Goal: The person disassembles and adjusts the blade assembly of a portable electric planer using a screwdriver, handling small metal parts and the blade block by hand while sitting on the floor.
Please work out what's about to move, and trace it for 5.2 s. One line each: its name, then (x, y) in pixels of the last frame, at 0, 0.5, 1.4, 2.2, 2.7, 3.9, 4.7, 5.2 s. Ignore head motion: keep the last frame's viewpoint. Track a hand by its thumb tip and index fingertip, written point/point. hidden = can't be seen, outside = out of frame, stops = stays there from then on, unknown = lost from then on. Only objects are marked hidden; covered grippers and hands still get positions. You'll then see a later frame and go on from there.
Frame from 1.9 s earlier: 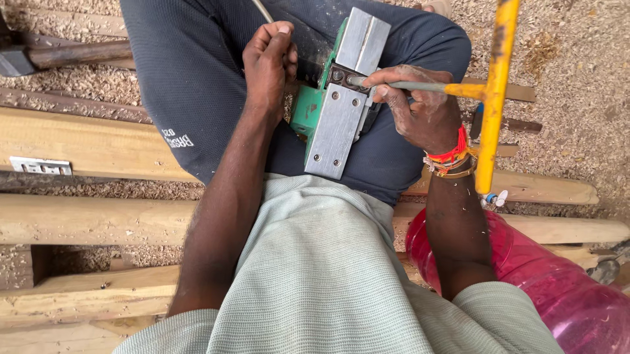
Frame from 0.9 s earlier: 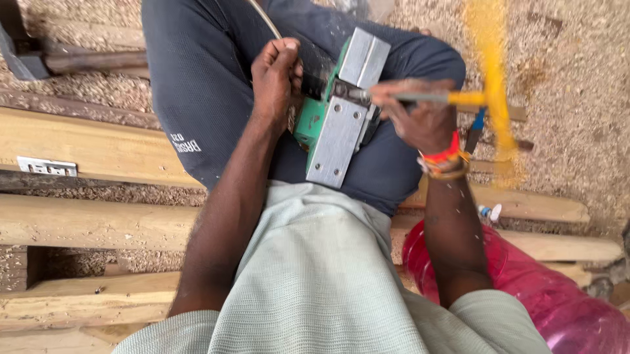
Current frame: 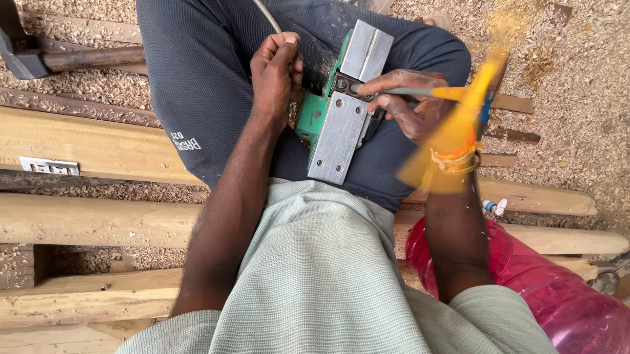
yellow T-handle socket wrench: (433, 92) (433, 103) (427, 103) (419, 88) (425, 85) (423, 95) (412, 74) (332, 3)
left hand: (289, 40)/(298, 46) (290, 40)/(298, 45) (290, 40)/(299, 45) (290, 41)/(300, 46) (290, 41)/(299, 46) (291, 42)/(300, 47) (293, 44)/(302, 49) (353, 23)/(350, 20)
right hand: (380, 97)/(374, 95) (367, 100)/(371, 95) (374, 95)/(376, 89) (359, 85)/(367, 84) (367, 86)/(367, 88) (360, 92)/(364, 85) (357, 83)/(382, 84) (354, 44)/(357, 13)

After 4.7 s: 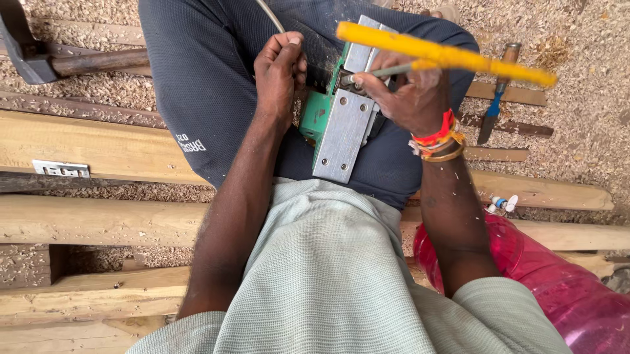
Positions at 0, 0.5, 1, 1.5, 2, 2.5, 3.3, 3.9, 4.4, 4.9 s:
yellow T-handle socket wrench: (413, 66) outside (303, 1) (316, 22) (336, 32) (346, 35) (329, 25) (442, 91) (417, 101) (409, 102)
green and silver electric planer: (349, 101) (347, 109) (351, 93) (356, 89) (357, 88) (357, 88) (360, 86) (363, 83) (355, 83) (353, 84)
left hand: (293, 40)/(302, 45) (351, 16)/(348, 14) (320, 53)/(322, 68) (327, 70)/(325, 72) (332, 74)/(330, 72) (331, 76)/(329, 70) (326, 62)/(334, 64) (360, 62)/(356, 44) (351, 63)/(350, 57) (351, 63)/(348, 58)
right hand: (357, 77)/(382, 78) (352, 38)/(354, 6) (389, 87)/(393, 75) (382, 94)/(397, 68) (377, 98)/(385, 79) (378, 98)/(387, 76) (387, 94)/(395, 76) (435, 165)/(426, 158) (431, 174)/(435, 156) (425, 172)/(428, 156)

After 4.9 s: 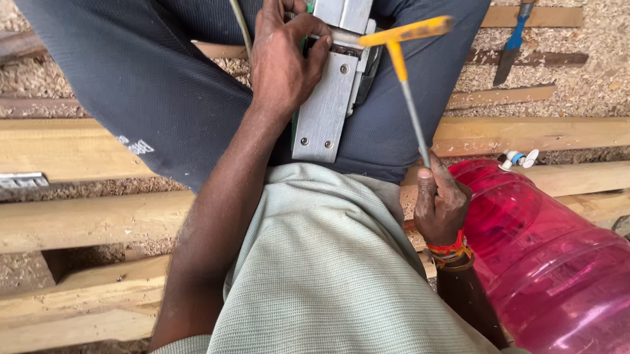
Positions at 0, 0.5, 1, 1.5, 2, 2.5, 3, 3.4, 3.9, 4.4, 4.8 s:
yellow T-handle socket wrench: (404, 81) (412, 80) (398, 81) (399, 83) (458, 62) (615, 153) (500, 71) (442, 69) (434, 115) (434, 111) (466, 126)
green and silver electric planer: (332, 66) (331, 65) (331, 65) (329, 68) (330, 64) (332, 64) (327, 65) (328, 69) (285, 113) (285, 113) (329, 113)
left hand: (327, 38)/(323, 33) (326, 43)/(322, 37) (325, 45)/(321, 36) (324, 43)/(319, 36) (311, 36)/(307, 34) (312, 31)/(307, 34) (308, 32)/(305, 32) (309, 37)/(304, 34) (421, 126)/(416, 109) (381, 102)/(376, 82) (328, 72)/(311, 58)
right hand: (425, 167)/(429, 147) (425, 167)/(426, 149) (424, 165)/(424, 148) (422, 162)/(422, 146) (442, 160)/(435, 150) (429, 98)/(444, 96) (368, 48)/(378, 51) (361, 60)/(361, 60) (399, 113)/(395, 70) (488, 178)/(428, 146) (501, 181)/(475, 150)

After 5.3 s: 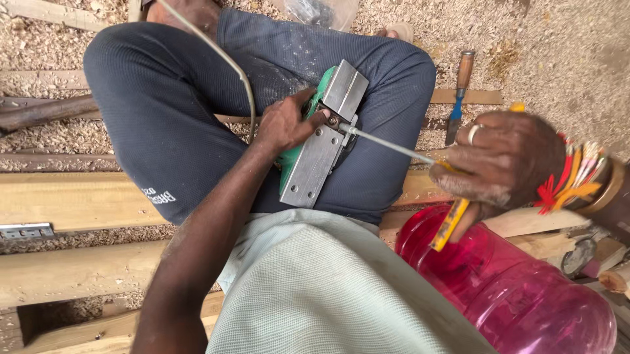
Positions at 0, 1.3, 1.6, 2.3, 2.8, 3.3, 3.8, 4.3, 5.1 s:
yellow T-handle socket wrench: (436, 162) (433, 178) (423, 186) (456, 167) (432, 163) (430, 153) (421, 158) (405, 170) (416, 143)
green and silver electric planer: (324, 135) (316, 133) (314, 135) (316, 140) (314, 135) (313, 138) (296, 155) (296, 155) (303, 169)
left hand: (331, 116)/(310, 91) (324, 114)/(309, 92) (324, 116)/(313, 90) (322, 114)/(314, 93) (322, 112)/(311, 94) (321, 115)/(311, 96) (379, 166)/(373, 138) (378, 179)/(365, 172) (306, 139)/(294, 136)
right hand: (464, 230)/(443, 168) (428, 233)/(439, 173) (425, 228)/(435, 180) (454, 226)/(479, 165) (426, 224)/(439, 163) (451, 144)/(434, 149) (457, 145)/(433, 121) (440, 180)/(418, 176) (436, 147)/(418, 147)

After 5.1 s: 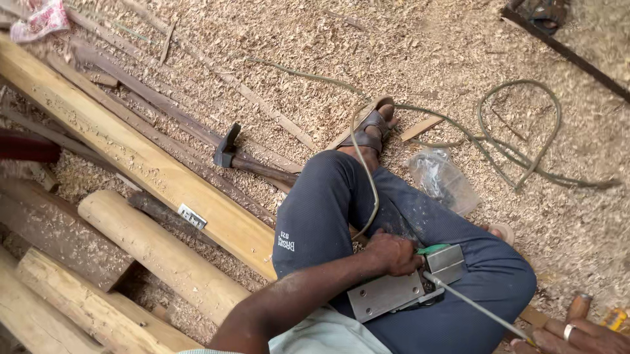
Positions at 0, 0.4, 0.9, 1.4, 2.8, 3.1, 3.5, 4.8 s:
yellow T-handle socket wrench: (522, 335) (514, 328) (542, 294) (548, 333) (534, 296) (549, 313) (547, 340) (563, 327)
green and silver electric planer: (406, 281) (405, 276) (411, 236) (417, 295) stops
left hand: (421, 260)/(409, 254) (425, 256)/(404, 246) (428, 219)/(411, 210) (508, 330)/(526, 293) (539, 334)/(522, 304) (565, 343)/(512, 321) outside/(513, 333) outside/(531, 322)
right hand: (546, 353)/(523, 340) (538, 351)/(514, 330) (516, 327)/(546, 289) (520, 337)/(565, 314) (522, 294)/(533, 263) (539, 299)/(546, 284) (528, 327)/(538, 317) (541, 303)/(558, 288)

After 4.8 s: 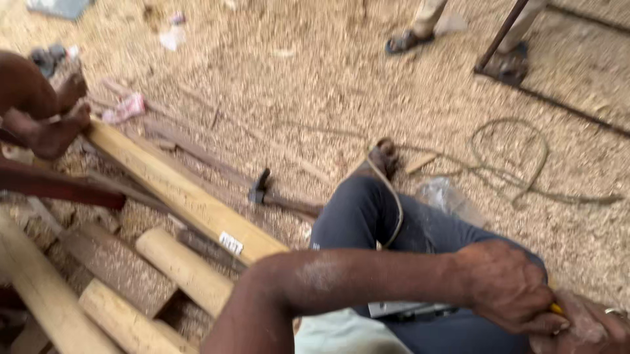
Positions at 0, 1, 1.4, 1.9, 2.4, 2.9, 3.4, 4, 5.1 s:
yellow T-handle socket wrench: (554, 309) (525, 306) (517, 260) (509, 264) (499, 259) (486, 266) (470, 269) (480, 272) (497, 281)
green and silver electric planer: (418, 308) (418, 308) (410, 285) (421, 276) (421, 274) (419, 285) (408, 290) (399, 267) (404, 266)
left hand: (561, 331)/(522, 302) (480, 245)/(483, 252) (406, 260)/(408, 255) (426, 257)/(422, 252) (428, 257)/(420, 253) (423, 266)/(418, 259) (422, 280)/(433, 271) (477, 284)/(468, 282) (486, 288)/(491, 287)
right hand: (536, 298)/(548, 281) (535, 308)/(549, 306) (549, 265)/(555, 267) (530, 264)/(542, 264) (496, 260)/(506, 256) (489, 285)/(490, 268) (487, 289)/(474, 266) (500, 263)/(485, 235) (510, 300)/(486, 266)

